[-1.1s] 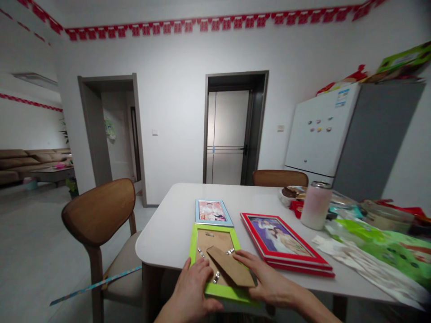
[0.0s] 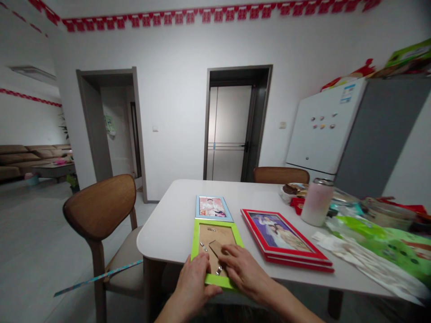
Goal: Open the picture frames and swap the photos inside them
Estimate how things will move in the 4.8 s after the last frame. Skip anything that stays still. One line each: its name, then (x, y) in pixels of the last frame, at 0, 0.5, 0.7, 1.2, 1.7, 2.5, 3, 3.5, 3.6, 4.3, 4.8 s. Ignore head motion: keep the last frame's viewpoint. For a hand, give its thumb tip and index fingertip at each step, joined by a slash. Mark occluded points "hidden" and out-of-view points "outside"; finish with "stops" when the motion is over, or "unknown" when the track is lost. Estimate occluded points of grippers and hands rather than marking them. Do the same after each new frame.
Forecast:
green picture frame: (219, 255) (219, 253) (218, 253) (217, 252) (217, 257) (222, 254) (257, 224) (281, 229) stops
light blue picture frame: (213, 208) (213, 208) (213, 208) (213, 208) (213, 208) (213, 208) (213, 208) (213, 208) (213, 208) (211, 222) (211, 229)
pink portrait photo with cream back: (213, 207) (213, 207) (213, 207) (213, 207) (213, 207) (213, 207) (213, 207) (213, 207) (213, 207) (211, 220) (210, 226)
left hand: (219, 293)/(212, 259) (220, 292)/(212, 258) (219, 292)/(212, 258) (219, 294)/(211, 263) (220, 299)/(211, 265) (225, 297)/(228, 267) (248, 227)/(229, 211) (267, 244)/(263, 230) (258, 242)/(252, 228) (219, 254)/(216, 232) (223, 252)/(226, 233)
right hand: (229, 266)/(221, 264) (227, 297)/(217, 280) (227, 290)/(215, 274) (205, 255)/(202, 255) (210, 228)/(211, 232) (233, 217)/(230, 220) (267, 230)/(259, 222) (302, 228)/(298, 222) (294, 221)/(292, 216) (227, 247)/(215, 235) (241, 238)/(236, 227)

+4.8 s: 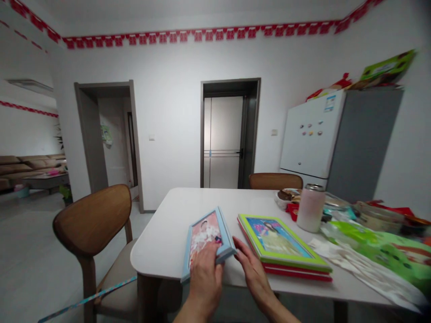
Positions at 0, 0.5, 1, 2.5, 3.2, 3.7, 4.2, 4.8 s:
light blue picture frame: (207, 240) (207, 252) (208, 260) (209, 258) (212, 258) (215, 256) (217, 256) (210, 261)
brown backing board with stand: hidden (206, 251) (208, 258) (209, 255) (169, 253) (168, 255) (158, 254) (158, 254)
pink portrait photo with cream back: (205, 238) hidden hidden hidden (213, 256) (215, 252) (194, 232) (182, 254)
left hand: (219, 265)/(222, 244) (196, 274)/(182, 255) (198, 291)/(195, 266) (200, 297)/(204, 276) (155, 254)/(156, 245) (167, 255)/(167, 241) (193, 246)/(194, 231) (173, 268)/(170, 257)
right hand: (237, 250)/(232, 238) (218, 275)/(209, 259) (223, 265)/(215, 256) (220, 266)/(216, 252) (231, 256)/(230, 246) (237, 249)/(236, 235) (233, 251)/(233, 234) (230, 256)/(227, 243)

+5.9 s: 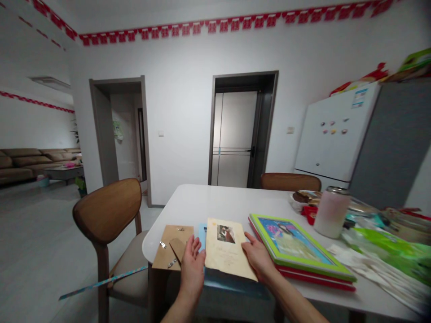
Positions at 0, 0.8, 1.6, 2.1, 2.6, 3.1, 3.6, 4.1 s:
brown backing board with stand: (174, 248) (178, 248) (171, 252) (207, 235) (234, 256) (226, 254) (228, 256) (228, 261)
pink portrait photo with cream back: (228, 249) (223, 255) (236, 268) (236, 268) hidden hidden hidden hidden
left hand: (205, 249)/(198, 236) (180, 283)/(182, 252) (176, 292)/(175, 252) (204, 265)/(206, 237) (247, 308)/(240, 279) (217, 294)/(217, 276) (219, 294)/(218, 276) (218, 301)/(218, 277)
right hand: (240, 243)/(236, 231) (231, 250)/(228, 238) (181, 273)/(179, 261) (223, 248)/(215, 238) (256, 266)/(250, 262) (239, 274)/(234, 269) (244, 251)/(240, 256) (243, 255)/(241, 261)

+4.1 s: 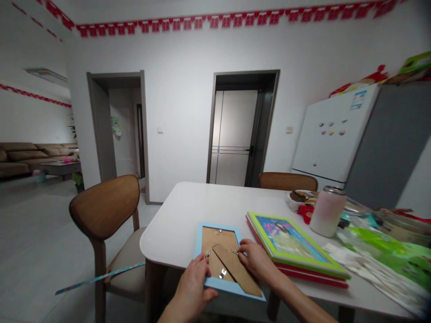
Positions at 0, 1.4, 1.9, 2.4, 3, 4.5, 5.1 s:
green picture frame: (290, 241) (290, 241) (290, 241) (290, 241) (290, 241) (290, 241) (265, 242)
light blue picture frame: (226, 258) (223, 261) (223, 257) (224, 258) (220, 255) (288, 223) (262, 224)
brown backing board with stand: (225, 256) (224, 259) (222, 253) (223, 255) (218, 250) hidden hidden
pink portrait photo with cream back: hidden hidden hidden hidden hidden (289, 222) (263, 222)
stack of red picture frames: (306, 276) (306, 276) (306, 276) (306, 276) (306, 276) (306, 276) (267, 252)
left hand: (213, 294)/(214, 272) (218, 299)/(215, 281) (218, 296)/(215, 282) (217, 295)/(214, 282) (212, 290)/(210, 278) (276, 238)/(269, 224) unknown
right hand: (239, 250)/(237, 256) (216, 232)/(214, 235) (210, 256)/(206, 260) (206, 252)/(205, 254) (220, 263)/(214, 266) (316, 230)/(308, 223) (286, 236)/(279, 238)

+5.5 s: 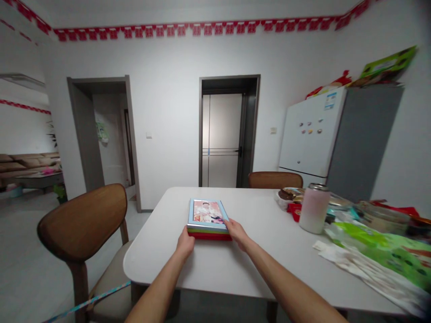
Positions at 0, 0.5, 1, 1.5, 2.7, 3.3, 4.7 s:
green picture frame: (208, 228) (208, 218) stops
light blue picture frame: (207, 214) (203, 216) (203, 216) (206, 216) (223, 282) (223, 283) (220, 284)
brown backing board with stand: hidden hidden hidden hidden (224, 289) (223, 283) (216, 285)
stack of red picture frames: (209, 235) (207, 249) stops
left hand: (197, 232)/(195, 224) (211, 213)/(193, 190) (209, 206)/(207, 203) (187, 211)/(199, 234) outside/(250, 306) (221, 303)/(218, 275) (197, 284)/(200, 258)
right hand: (226, 217)/(226, 216) (220, 218)/(228, 190) (228, 206)/(220, 211) (206, 212)/(207, 223) (248, 282)/(235, 269) (241, 270)/(234, 262) (209, 247)/(208, 248)

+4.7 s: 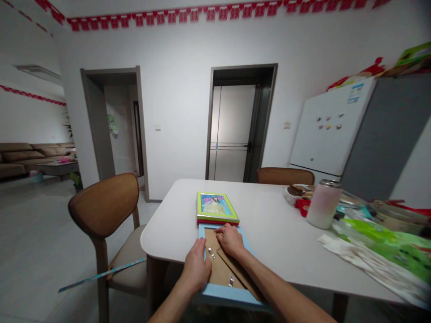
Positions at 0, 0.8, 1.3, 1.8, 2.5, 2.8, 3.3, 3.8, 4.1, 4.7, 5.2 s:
light blue picture frame: (228, 261) (227, 258) (233, 281) (232, 262) (243, 258) (247, 261) (247, 266) stops
brown backing board with stand: (226, 259) (229, 257) (218, 245) (182, 248) (181, 252) stops
pink portrait photo with cream back: hidden hidden hidden (230, 259) (239, 251) (210, 242) (208, 257) (206, 256) (208, 232) (244, 257) (239, 260)
left hand: (207, 261)/(210, 240) (207, 259)/(209, 239) (201, 235)/(202, 240) (169, 239)/(169, 242) (260, 279)/(255, 250) (203, 247)/(200, 231) (189, 270)/(183, 257) (208, 288)/(219, 263) (204, 246)/(205, 235) (235, 305)/(231, 268) (228, 311)/(229, 273)
right hand: (218, 233)/(216, 234) (234, 265)/(227, 252) (226, 245)/(222, 233) (254, 258)/(250, 245) (259, 246)/(262, 230) (266, 251)/(263, 240) (265, 255)/(264, 248) (261, 253)/(259, 244) (238, 249)/(230, 245) (256, 244)/(244, 235) (251, 246)/(246, 236)

